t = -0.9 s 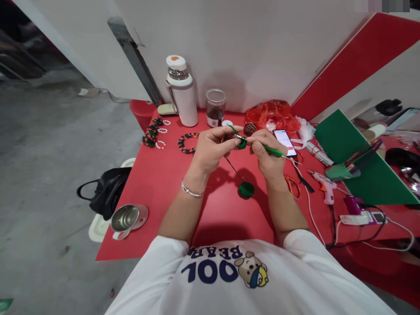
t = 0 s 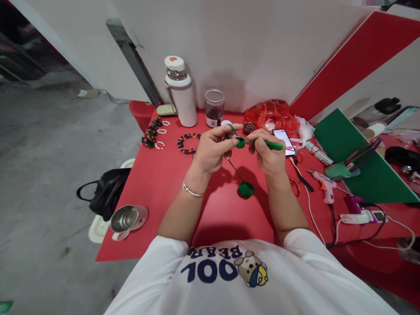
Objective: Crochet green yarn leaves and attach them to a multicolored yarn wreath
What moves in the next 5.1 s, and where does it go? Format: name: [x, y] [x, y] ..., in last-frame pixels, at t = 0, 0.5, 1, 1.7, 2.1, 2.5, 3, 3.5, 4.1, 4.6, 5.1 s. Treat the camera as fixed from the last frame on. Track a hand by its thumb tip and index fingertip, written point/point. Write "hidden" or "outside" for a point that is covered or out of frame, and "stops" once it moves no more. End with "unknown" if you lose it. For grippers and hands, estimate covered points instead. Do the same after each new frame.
small green crocheted leaf: [241, 143] [243, 143] [242, 148] [241, 150] [241, 151] [241, 148] [241, 147] [241, 150] [232, 152] [234, 151] [242, 143]
left hand: [242, 141]/[242, 127] [246, 141]/[244, 128] [247, 147]/[246, 130] [245, 149]/[247, 132] [244, 152]/[249, 132] [245, 149]/[247, 131] [242, 146]/[246, 129] [243, 150]/[246, 130] [234, 151]/[248, 136] [237, 150]/[249, 134] [245, 145]/[245, 126]
right hand: [255, 140]/[245, 138] [257, 140]/[247, 139] [259, 141]/[249, 142] [265, 141]/[254, 142] [266, 141]/[254, 143] [260, 134]/[251, 139] [256, 130]/[254, 136] [259, 131]/[254, 137] [263, 144]/[254, 144] [264, 140]/[255, 144] [262, 130]/[257, 134]

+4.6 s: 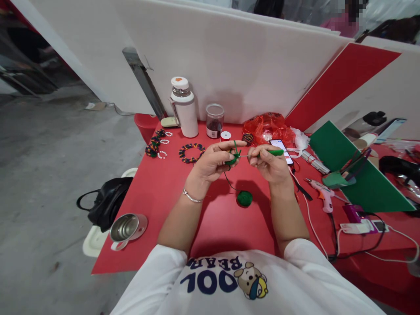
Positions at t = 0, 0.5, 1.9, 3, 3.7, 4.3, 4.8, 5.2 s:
small green crocheted leaf: [232, 160] [240, 153] [243, 154] [243, 154] [242, 154] [239, 153] stops
left hand: [235, 159]/[247, 145] [243, 155]/[243, 138] [245, 158]/[245, 138] [245, 159]/[247, 141] [245, 154]/[244, 139] [240, 152]/[241, 137] stops
right hand: [260, 150]/[252, 154] [258, 141]/[253, 145] [253, 155]/[248, 149] [257, 151]/[249, 145] [264, 151]/[254, 150] [259, 153]/[251, 153] [250, 157]/[245, 155] [250, 158]/[244, 155]

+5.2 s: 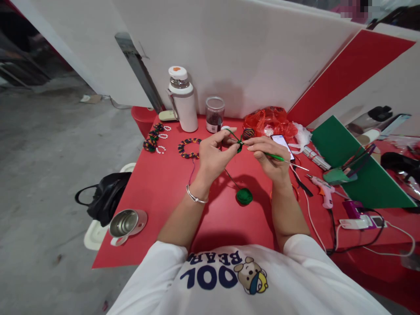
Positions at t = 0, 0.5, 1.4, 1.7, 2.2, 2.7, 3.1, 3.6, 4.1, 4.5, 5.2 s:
green-handled crochet hook: [274, 157] [275, 156] [274, 155] [275, 156] [271, 156] [273, 155] [272, 156] [263, 169] [263, 166] [264, 166] [270, 162]
right hand: [252, 154]/[246, 151] [253, 154]/[248, 151] [253, 153]/[248, 150] [253, 152]/[248, 149] [250, 153]/[245, 151] [252, 153]/[247, 150] [250, 154]/[245, 151] [242, 160]/[238, 154] [241, 161]/[239, 153] [244, 162]/[240, 154] [247, 163]/[245, 152]

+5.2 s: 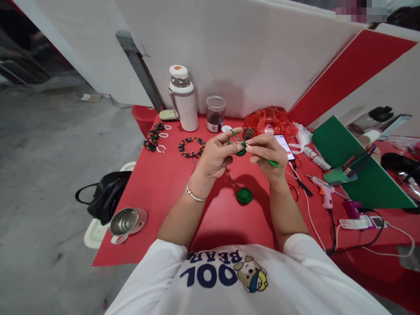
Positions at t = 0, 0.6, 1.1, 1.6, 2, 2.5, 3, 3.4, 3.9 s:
green-handled crochet hook: [270, 161] [276, 161] [280, 156] [284, 151] [279, 141] [273, 139] [288, 137] [264, 150] [281, 140]
left hand: [247, 148]/[244, 130] [241, 148]/[241, 131] [239, 152]/[245, 136] [242, 151]/[246, 138] [243, 151]/[246, 141] [246, 151]/[245, 145] [239, 147]/[240, 144] [239, 148]/[243, 146] [241, 150]/[244, 143]
right hand: [247, 162]/[245, 151] [252, 162]/[248, 153] [260, 156]/[252, 152] [270, 152]/[259, 149] [275, 134]/[263, 142] [276, 128]/[263, 133] [286, 127]/[267, 139] [243, 148]/[243, 145] [265, 133]/[257, 144]

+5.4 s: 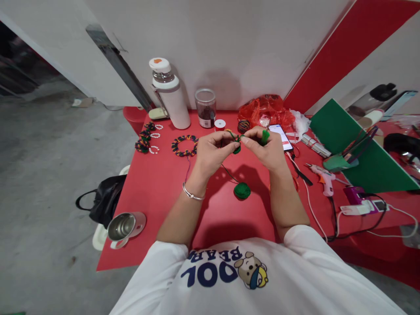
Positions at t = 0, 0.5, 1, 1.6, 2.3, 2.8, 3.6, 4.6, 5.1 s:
green-handled crochet hook: [264, 136] [264, 136] [261, 136] [260, 137] [263, 134] [263, 132] [265, 130] [257, 133] [257, 132]
small green crocheted leaf: [237, 147] [239, 148] [237, 150] [237, 148] [237, 142] [241, 145] [244, 147] [239, 139] [239, 138]
left hand: [242, 144]/[238, 142] [245, 140]/[240, 147] [241, 143]/[236, 145] [243, 140]/[236, 142] [221, 125]/[216, 128] [227, 134]/[221, 131] [244, 142]/[241, 144] [235, 136]/[233, 141] [241, 136]/[235, 139]
right hand: [239, 138]/[243, 141] [240, 140]/[243, 142] [239, 142]/[241, 145] [239, 138]/[242, 144] [245, 137]/[250, 144] [246, 135]/[251, 142] [247, 133]/[251, 140] [237, 143]/[238, 141] [237, 140]/[239, 139]

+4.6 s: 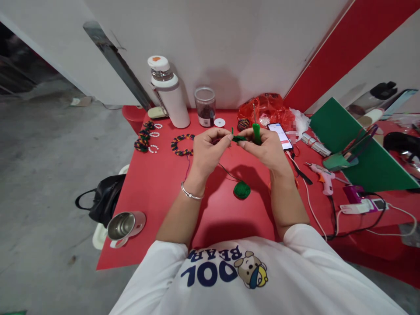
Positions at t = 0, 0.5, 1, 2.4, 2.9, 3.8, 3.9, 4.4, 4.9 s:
green-handled crochet hook: [257, 132] [257, 131] [261, 123] [252, 135] [255, 132] [255, 132] [258, 132] [254, 135] [250, 137]
left hand: [234, 135]/[233, 139] [241, 135]/[234, 138] [235, 130]/[230, 135] [237, 130]/[232, 140] [237, 128]/[231, 138] [238, 138]/[237, 136] [235, 136]/[234, 140] [235, 131]/[231, 140] [232, 144]/[230, 143]
right hand: [237, 142]/[237, 139] [237, 139]/[238, 138] [252, 126]/[242, 128] [234, 141]/[234, 141] [235, 139]/[235, 139] [235, 139]/[236, 134] [237, 140]/[239, 130] unknown

